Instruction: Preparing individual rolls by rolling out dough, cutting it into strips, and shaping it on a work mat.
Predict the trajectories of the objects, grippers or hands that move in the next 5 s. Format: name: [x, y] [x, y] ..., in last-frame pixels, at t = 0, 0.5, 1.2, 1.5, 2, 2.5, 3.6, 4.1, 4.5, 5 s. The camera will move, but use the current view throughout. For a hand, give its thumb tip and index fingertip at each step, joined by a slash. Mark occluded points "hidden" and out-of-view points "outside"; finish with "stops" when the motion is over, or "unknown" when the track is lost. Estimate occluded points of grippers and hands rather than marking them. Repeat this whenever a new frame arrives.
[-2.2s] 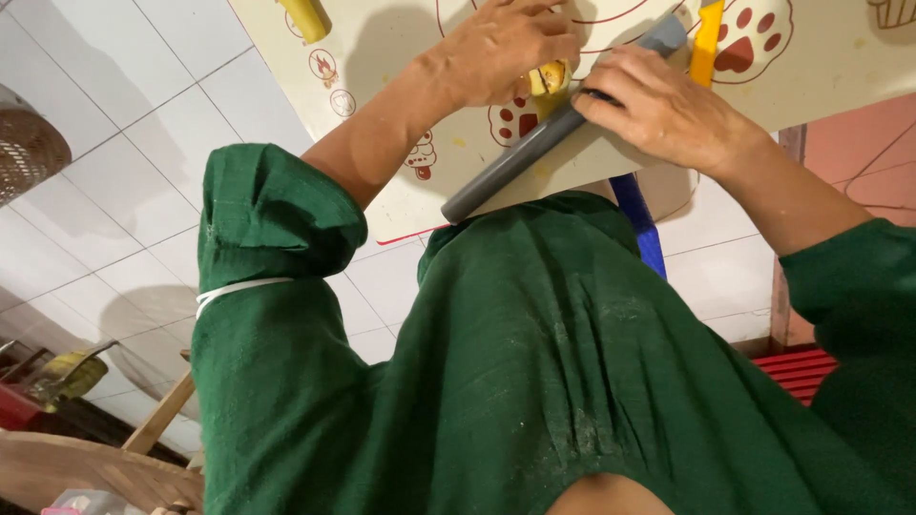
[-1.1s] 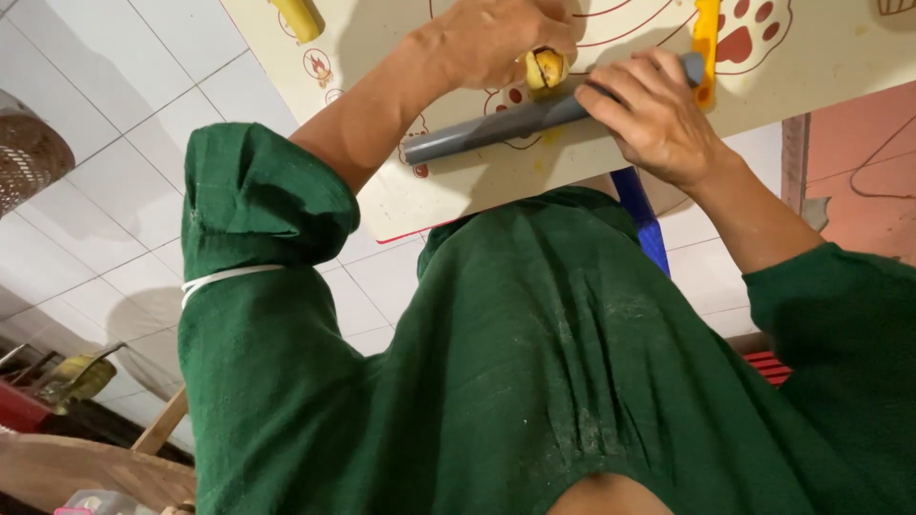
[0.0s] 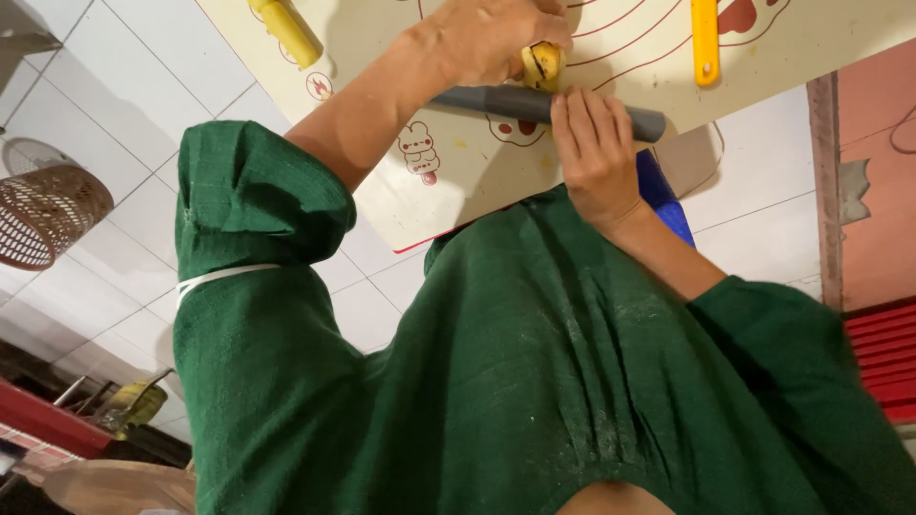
grey rolling pin: [527, 104] [508, 114] [548, 95] [554, 96] [553, 114] [660, 39] [662, 37] [623, 133] [591, 159] [577, 161]
right hand: [564, 114]/[558, 101] [541, 141]/[532, 129] [569, 79]/[556, 78] [576, 96]/[570, 84] [606, 108]/[587, 94] [660, 99]/[692, 64] [620, 33]/outside [666, 164]/[680, 126] [613, 206]/[628, 167] [591, 212]/[606, 173]

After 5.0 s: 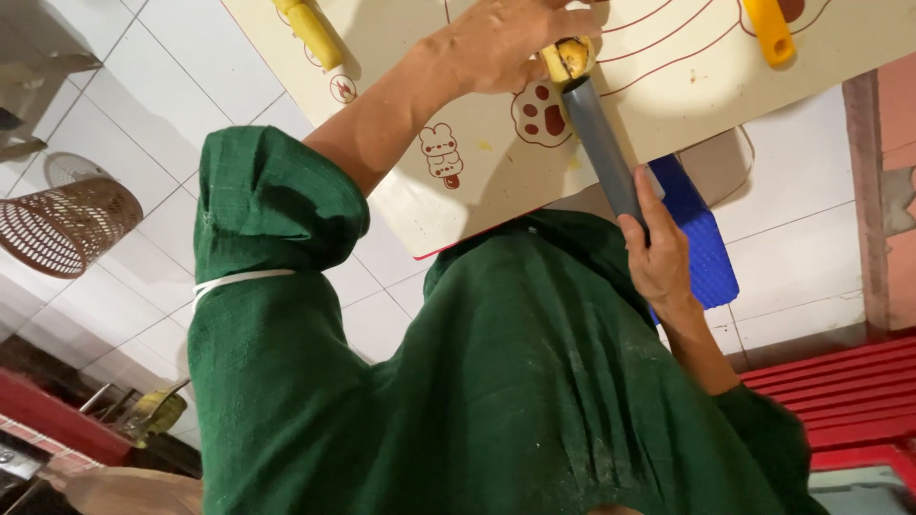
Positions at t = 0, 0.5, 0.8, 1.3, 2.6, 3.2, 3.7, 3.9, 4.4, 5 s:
grey rolling pin: [608, 164] [599, 178] [600, 167] [584, 170] [595, 164] [604, 180] [638, 193] [618, 193] [584, 168] [576, 169]
right hand: [623, 218]/[640, 176] [588, 204]/[638, 158] [582, 193]/[617, 154] [572, 190]/[602, 149] [589, 180]/[610, 138] [598, 174]/[620, 124] [652, 170]/[642, 128] [613, 192]/[644, 141] [573, 187]/[600, 147] [571, 197]/[575, 160]

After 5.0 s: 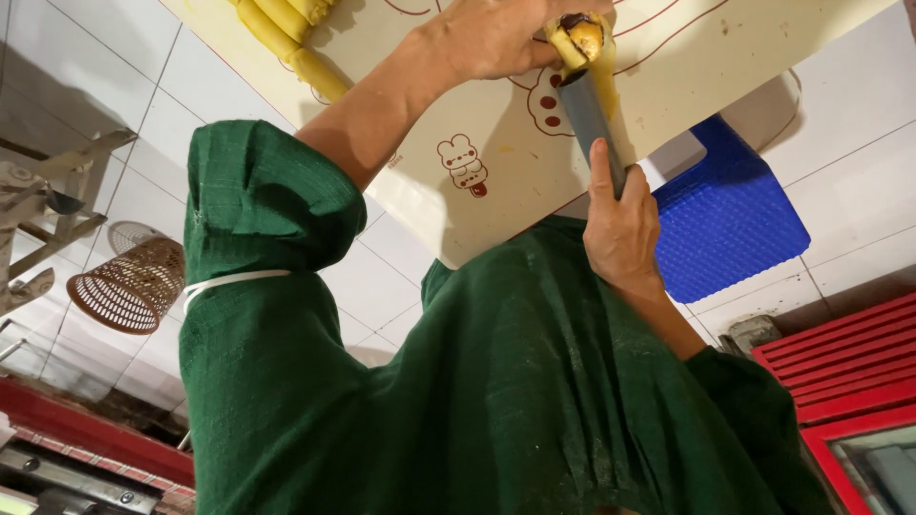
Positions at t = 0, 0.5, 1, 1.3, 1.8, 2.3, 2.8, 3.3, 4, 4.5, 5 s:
grey rolling pin: [604, 154] [632, 159] [622, 153] [626, 163] [662, 175] [611, 156] [619, 155] [625, 150] [671, 174] [622, 172] [662, 177]
right hand: [603, 183]/[602, 146] [614, 187]/[649, 138] [607, 171]/[639, 117] [619, 166]/[643, 111] [663, 164]/[679, 109] [595, 179]/[618, 135] [604, 193]/[621, 145] [608, 176]/[634, 127] [676, 166]/[680, 102] [614, 179]/[638, 123] [683, 154]/[664, 110]

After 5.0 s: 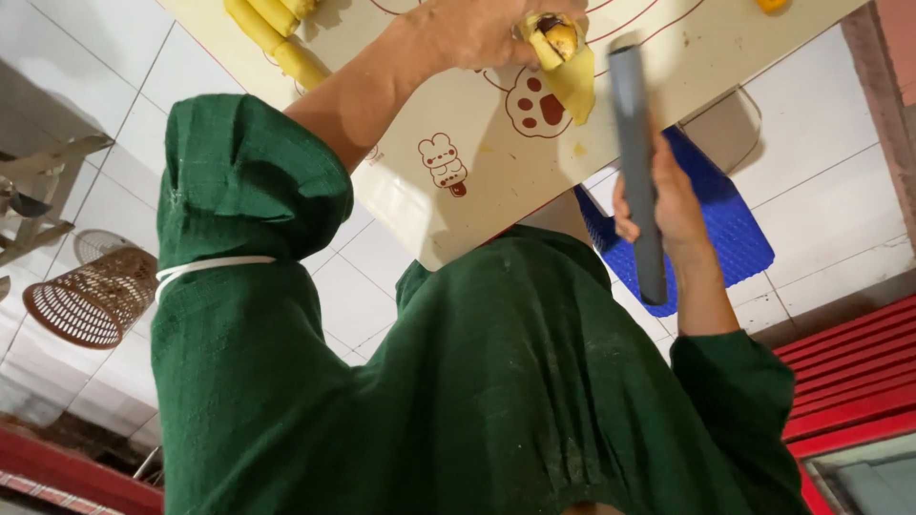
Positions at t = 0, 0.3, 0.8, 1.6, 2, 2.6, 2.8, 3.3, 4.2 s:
grey rolling pin: [640, 175] [608, 176] [588, 159] [616, 171] [624, 165] [629, 165] [600, 152] [615, 175] outside
right hand: [659, 151]/[640, 112] [609, 179]/[626, 128] [579, 182]/[584, 153] [605, 176]/[630, 124] [610, 177]/[642, 121] [616, 183]/[647, 128] [584, 184]/[616, 133] [614, 170]/[624, 123] [583, 70]/[592, 47]

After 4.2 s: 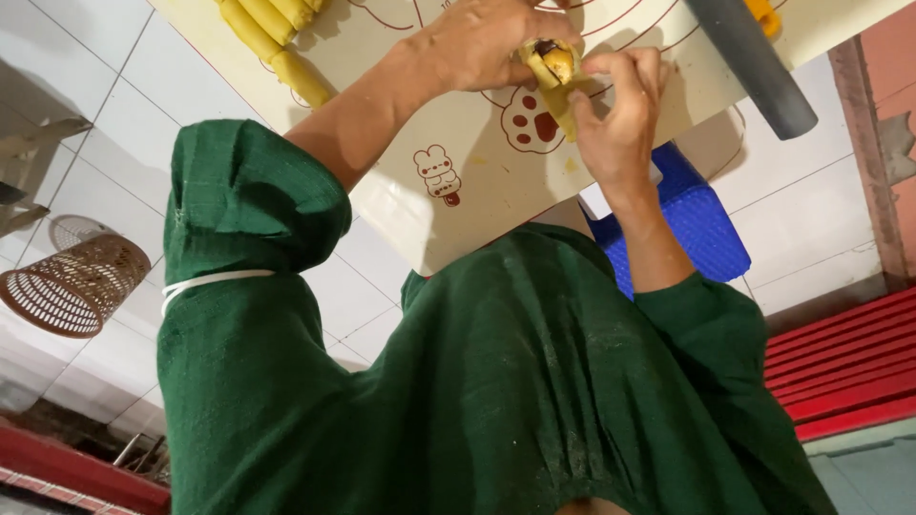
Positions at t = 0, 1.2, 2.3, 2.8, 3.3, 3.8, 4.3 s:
yellow dough strip with filling: [552, 72] [557, 78] [528, 42] [526, 40] [526, 41] [527, 44] [528, 59]
left hand: [541, 74]/[568, 46] [537, 78]/[564, 53] [529, 96]/[510, 11] [533, 70]/[533, 58] [532, 64]/[527, 51] [532, 65]/[513, 24] [525, 70]/[526, 42]
right hand: [579, 92]/[589, 72] [586, 124]/[571, 92] [547, 53]/[541, 47] [540, 70]/[539, 43] [546, 47]/[545, 42] [538, 39]/[538, 31] [529, 42]/[529, 39]

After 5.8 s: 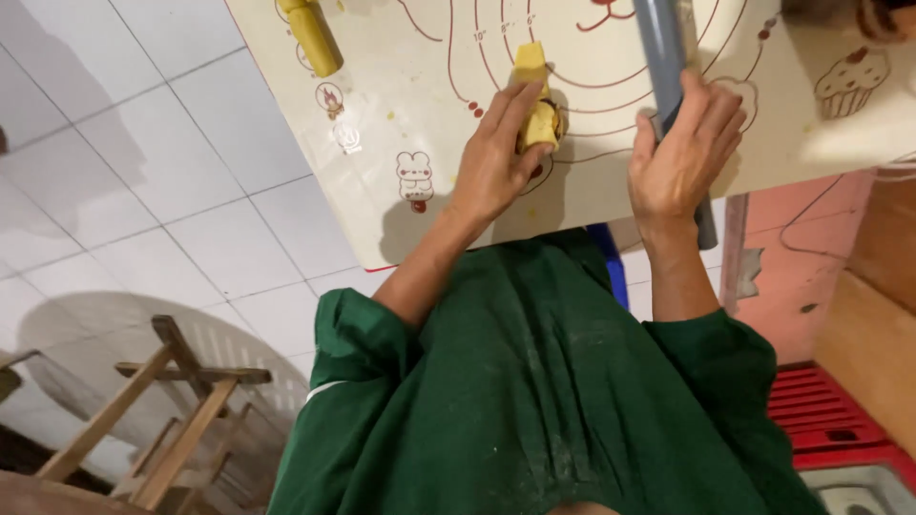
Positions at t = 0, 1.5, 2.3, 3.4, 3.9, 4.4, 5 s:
grey rolling pin: [673, 97] [540, 52] [551, 42] [491, 19] [516, 41] [583, 82] [715, 57]
left hand: [547, 149]/[540, 87] [480, 74]/[480, 29] [476, 75]/[469, 46] [456, 54]/outside [482, 85]/[457, 42] [510, 40]/[553, 24] [584, 130]/[526, 83]
right hand: [641, 112]/[680, 81] [563, 13]/outside [607, 69]/[603, 32] [578, 4]/outside unknown

